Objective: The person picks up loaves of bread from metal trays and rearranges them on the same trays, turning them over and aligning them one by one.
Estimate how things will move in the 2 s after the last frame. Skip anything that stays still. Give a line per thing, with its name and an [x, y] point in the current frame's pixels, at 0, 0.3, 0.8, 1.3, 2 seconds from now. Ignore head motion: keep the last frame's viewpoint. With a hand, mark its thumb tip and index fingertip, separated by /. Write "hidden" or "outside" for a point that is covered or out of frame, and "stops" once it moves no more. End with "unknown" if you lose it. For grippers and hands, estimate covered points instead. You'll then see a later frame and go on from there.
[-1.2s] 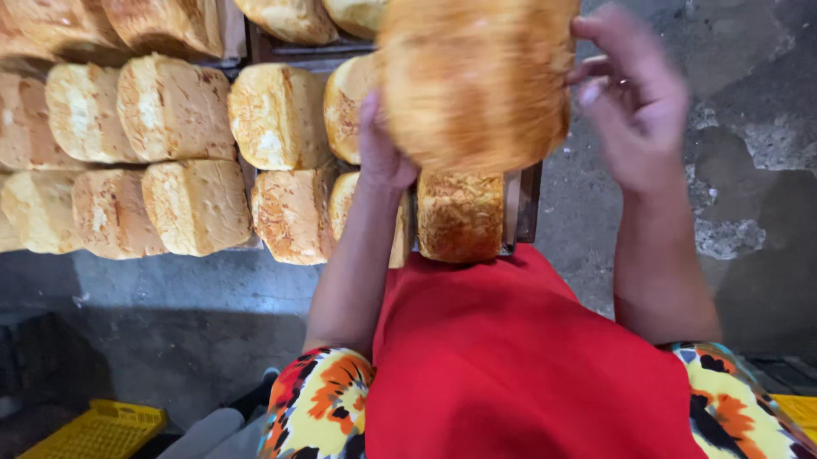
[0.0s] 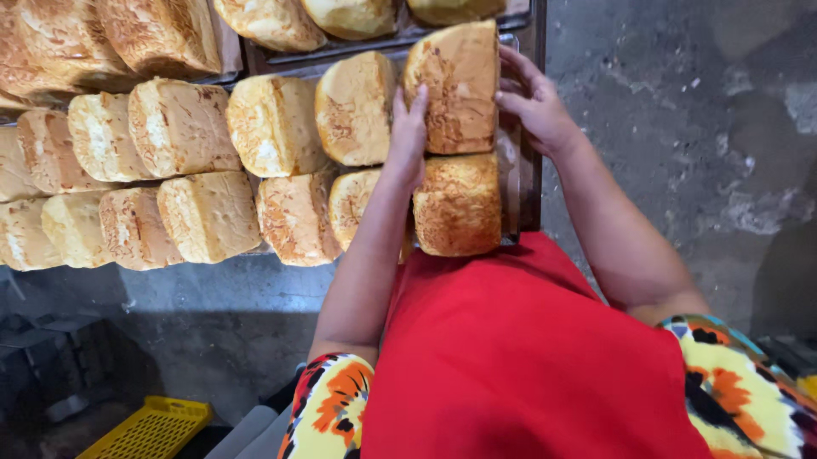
golden-brown bread loaf: [457, 204] [457, 204] [500, 195] [473, 213] [464, 199]
left hand: [422, 92]/[401, 90] [426, 166]/[386, 135] [504, 248]/[481, 185] [421, 193]/[413, 174] [432, 196]/[412, 174]
right hand: [495, 102]/[497, 52] [514, 116]/[524, 73] [525, 174]/[504, 166] [523, 221]/[520, 176] [508, 193]/[508, 154]

